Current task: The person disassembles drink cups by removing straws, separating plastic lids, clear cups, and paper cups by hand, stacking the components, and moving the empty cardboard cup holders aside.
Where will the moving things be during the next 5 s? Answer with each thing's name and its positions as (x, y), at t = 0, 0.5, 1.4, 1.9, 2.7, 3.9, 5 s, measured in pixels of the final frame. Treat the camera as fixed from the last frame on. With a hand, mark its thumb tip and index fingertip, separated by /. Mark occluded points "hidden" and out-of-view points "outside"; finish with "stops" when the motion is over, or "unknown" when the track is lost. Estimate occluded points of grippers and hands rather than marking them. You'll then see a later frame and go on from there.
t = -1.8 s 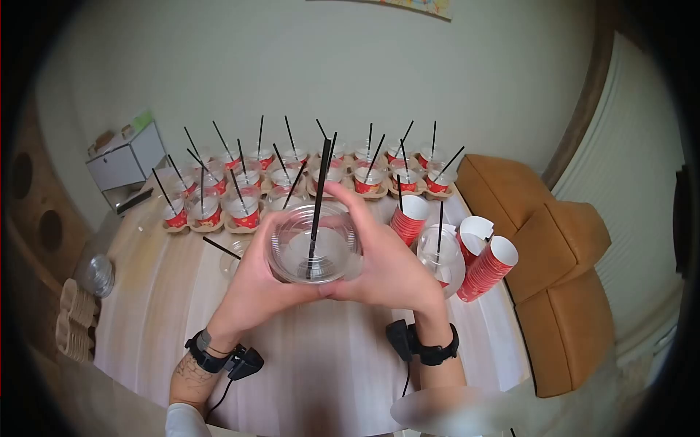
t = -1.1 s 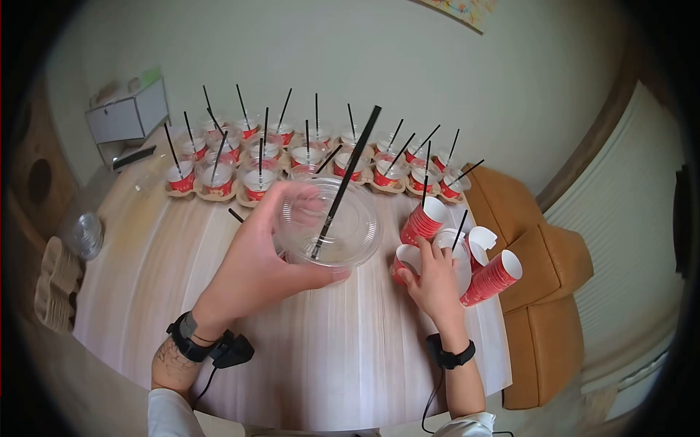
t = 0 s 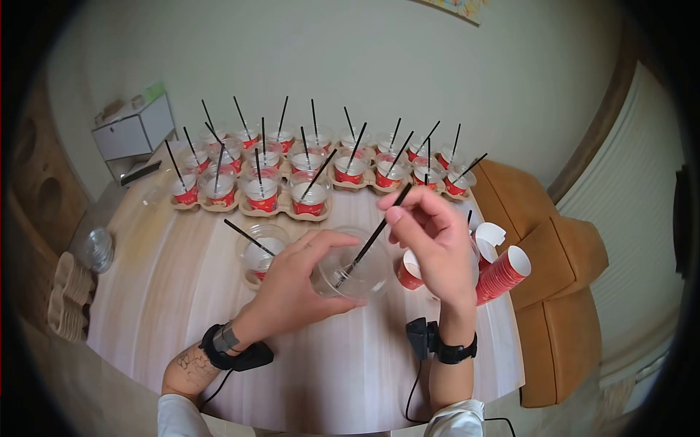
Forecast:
clear plastic cup: (348, 268) (347, 270) (357, 296) (378, 334) (430, 320) (424, 318) (424, 318)
clear plastic lid: (353, 263) (354, 266) (368, 293) (395, 334) (470, 338) stops
black straw: (375, 235) (477, 195) (441, 198) stops
clear plastic cup: (262, 253) (262, 253) (262, 253) (262, 253) (262, 253) (262, 259) (279, 249)
clear plastic lid: (261, 246) (261, 246) (261, 246) (261, 246) (261, 246) (259, 249) (276, 239)
black straw: (250, 238) (250, 238) (250, 238) (250, 238) (250, 238) (253, 238) (260, 217)
red paper cup sleeve: (260, 265) (260, 265) (260, 265) (260, 265) (260, 265) (269, 269) (287, 263)
cardboard two-cup holder: (252, 279) (252, 279) (252, 279) (252, 279) (252, 279) (282, 268) (292, 273)
left hand: (356, 302)/(355, 243) (356, 301)/(354, 245) (360, 321)/(361, 258) (374, 359)/(384, 291) (426, 348)/(431, 287) (239, 282)/(242, 228) (274, 282)/(282, 200)
right hand: (392, 210)/(385, 206) (497, 184)/(497, 182) (367, 331)/(347, 240) (403, 367)/(376, 286) (458, 358)/(478, 329) (277, 285)/(285, 234) (270, 283)/(314, 200)

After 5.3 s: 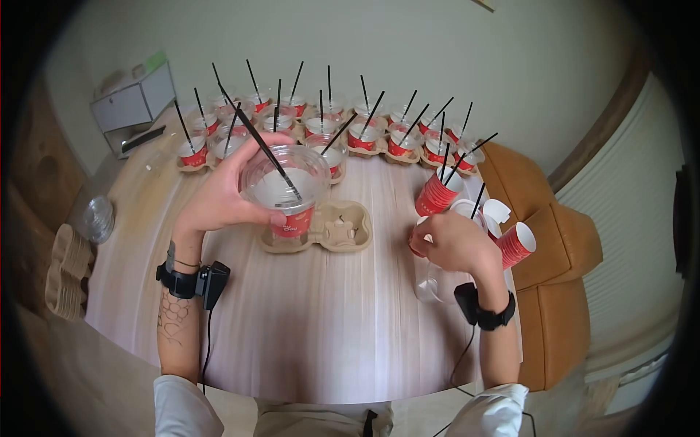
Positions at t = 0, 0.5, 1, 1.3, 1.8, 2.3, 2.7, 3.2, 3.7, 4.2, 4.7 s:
clear plastic cup: (435, 282) (435, 282) (435, 284) (434, 285) (463, 275) stops
clear plastic cup: (288, 190) (299, 198) (357, 224) (335, 201) (337, 204) (355, 229) (330, 192) (320, 186) (322, 191) (322, 192) (311, 182)
clear plastic lid: (285, 178) (298, 188) (357, 217) (333, 190) (337, 195) (357, 220) (332, 186) (321, 180) (323, 184) (323, 186) (312, 175)
black straw: (268, 153) (289, 167) (340, 194) (311, 168) (315, 175) (342, 198) (316, 161) (316, 154) (322, 156) (324, 158) (307, 146)
red paper cup sleeve: (291, 216) (298, 225) (363, 242) (343, 227) (345, 230) (361, 254) (355, 248) (426, 198) (418, 207) (414, 201) (400, 206)
left hand: (284, 225)/(289, 139) (295, 235)/(306, 151) (360, 265)/(355, 174) (342, 243)/(330, 150) (341, 243)/(337, 155) (356, 265)/(357, 180) (338, 234)/(332, 151) (331, 224)/(318, 144) (324, 229)/(321, 146) (326, 228)/(321, 145) (322, 221)/(310, 140)
right hand: (416, 244)/(423, 244) (416, 248)/(417, 238) (350, 274)/(374, 195) (418, 304)/(433, 268) (456, 301)/(460, 291) (344, 275)/(384, 214) (346, 267)/(369, 228) (419, 208)/(448, 181) (416, 213)/(428, 186) (410, 208)/(427, 184) (386, 217)/(413, 182)

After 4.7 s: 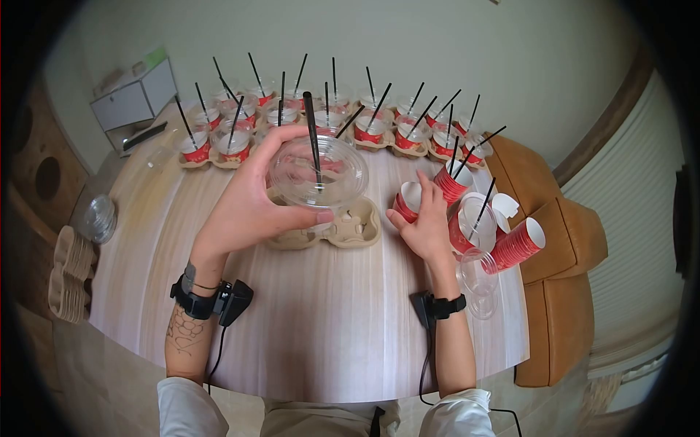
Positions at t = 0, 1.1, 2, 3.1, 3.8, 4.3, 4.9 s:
clear plastic cup: (318, 178) (349, 222) (338, 208) (390, 294) (392, 312) (478, 248) (481, 270)
clear plastic lid: (319, 170) (353, 219) (344, 204) (402, 297) (453, 310) (495, 304) (484, 309)
black straw: (314, 140) (397, 207) (477, 183) stops
left hand: (330, 219)/(317, 133) (355, 255)/(356, 175) (344, 244)/(338, 157) (377, 319)/(394, 260) (377, 338)/(415, 274) (477, 285)/(484, 233) (475, 299)/(472, 281)
right hand: (394, 212)/(422, 176) (398, 212)/(399, 186) (506, 164)/(522, 152) (384, 328)/(412, 252) (429, 356)/(449, 276) (484, 318)/(510, 305) (472, 327)/(488, 309)

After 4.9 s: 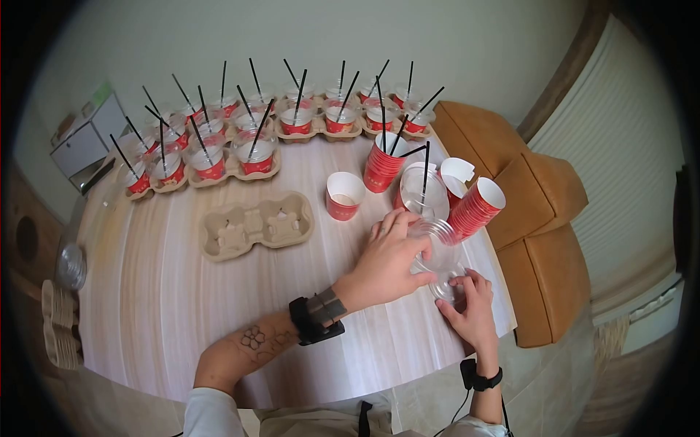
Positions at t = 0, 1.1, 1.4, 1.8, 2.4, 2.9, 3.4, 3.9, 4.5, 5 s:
clear plastic cup: (433, 250) (396, 221) (387, 222) stops
clear plastic cup: (432, 245) (396, 217) (378, 221) stops
clear plastic lid: (451, 284) (433, 261) stops
cardboard two-cup holder: (257, 226) (257, 226) (257, 226) (257, 226) (260, 224) (140, 268) (112, 309) (103, 306) stops
clear plastic cup: (256, 156) (256, 156) (256, 156) (256, 156) (256, 156) (256, 156) (256, 155) (255, 149) (255, 153) (247, 124)
clear plastic lid: (255, 149) (255, 149) (255, 149) (255, 149) (255, 149) (255, 149) (255, 147) (254, 141) (253, 147) (245, 112)
black straw: (260, 130) (260, 130) (260, 130) (260, 130) (260, 130) (260, 130) (260, 131) (259, 129) (258, 130) (256, 90)
red paper cup sleeve: (258, 166) (258, 166) (258, 166) (258, 166) (258, 166) (258, 166) (259, 164) (257, 161) (258, 164) (247, 143)
cardboard two-cup holder: (234, 169) (234, 169) (234, 169) (234, 169) (234, 169) (234, 169) (234, 169) (234, 169) (232, 171) (216, 168)
left hand: (430, 277)/(422, 258) (392, 247)/(390, 226) (251, 169)/(238, 156) (165, 191)/(163, 190) (212, 224)/(202, 213) (112, 289)/(109, 295) (89, 342)/(86, 344) (209, 234)/(204, 220) (253, 209)/(241, 173) (232, 172)/(223, 133)
right hand: (440, 305)/(454, 283) (437, 309)/(443, 278) (422, 328)/(422, 302) (318, 301)/(318, 290) (256, 197)/(270, 173) (263, 167)/(286, 136) (247, 174)/(278, 133) (246, 164)/(272, 131) (248, 166)/(268, 136) (237, 144)/(274, 87)

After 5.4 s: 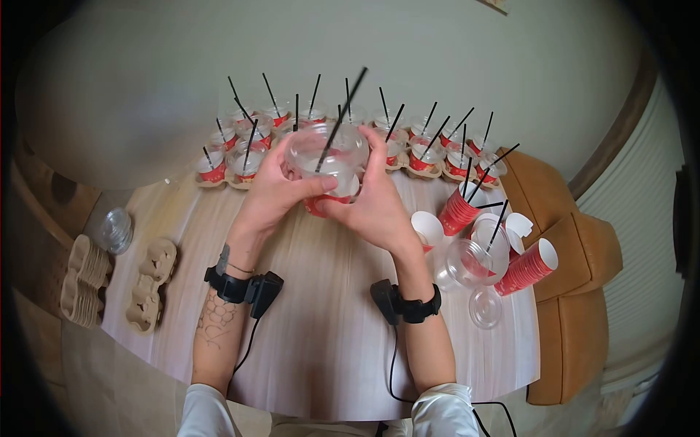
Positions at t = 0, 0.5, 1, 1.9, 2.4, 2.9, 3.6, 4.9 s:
clear plastic cup: (328, 166) (291, 149) (301, 156) (368, 215) (333, 188) (371, 217) (390, 267) (465, 263)
clear plastic lid: (327, 151) (289, 128) (299, 138) (375, 213) (342, 186) (381, 215) (449, 273) (483, 302)
black straw: (341, 120) (307, 85) (323, 99) (404, 203) (488, 197) (490, 205) stops
red paper cup sleeve: (331, 192) (420, 199) (426, 228) (419, 231) stops
left hand: (333, 183)/(323, 137) (297, 160)/(282, 113) (305, 174)/(296, 123) (375, 248)/(366, 184) (344, 220)/(329, 165) (377, 251)/(368, 181) (385, 298)/(401, 234) (464, 297)/(474, 245)
right hand: (316, 201)/(360, 131) (420, 209)/(434, 160) (426, 227)/(432, 201) (430, 187)/(422, 170) (509, 184)/(516, 177) (410, 236)/(424, 181) (427, 305)/(423, 218) (476, 337)/(489, 309)

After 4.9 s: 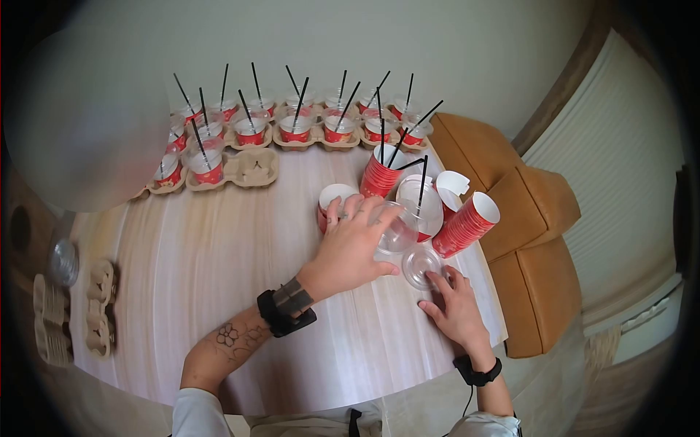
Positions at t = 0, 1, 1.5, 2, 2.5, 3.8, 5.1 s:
clear plastic cup: (392, 229) (409, 233) stops
clear plastic lid: (422, 268) (444, 286) stops
cardboard two-cup holder: (232, 172) (232, 172) (232, 172) (229, 172) (241, 233) (224, 261) (224, 261)
clear plastic cup: (207, 166) (207, 166) (207, 166) (204, 163) (217, 230) (219, 176) (206, 165)
clear plastic lid: (205, 158) (205, 158) (205, 158) (203, 155) (215, 222) (216, 162) (204, 150)
black straw: (201, 144) (201, 144) (201, 144) (204, 141) (218, 214) (217, 131) (215, 109)
red paper cup sleeve: (209, 175) (209, 175) (209, 175) (206, 175) (222, 245) (232, 199) (318, 184)
left hand: (395, 266)/(394, 208) (400, 266)/(403, 247) (163, 181)/(161, 183) (160, 189)/(154, 193) (162, 214)/(159, 201) (212, 210)/(216, 132) (199, 201)/(199, 127)
right hand: (422, 305)/(431, 275) (440, 316)/(456, 291) (252, 281)/(253, 266) (195, 185)/(222, 140) (216, 253)/(230, 206) (212, 215)/(248, 114) (310, 187)/(324, 156)

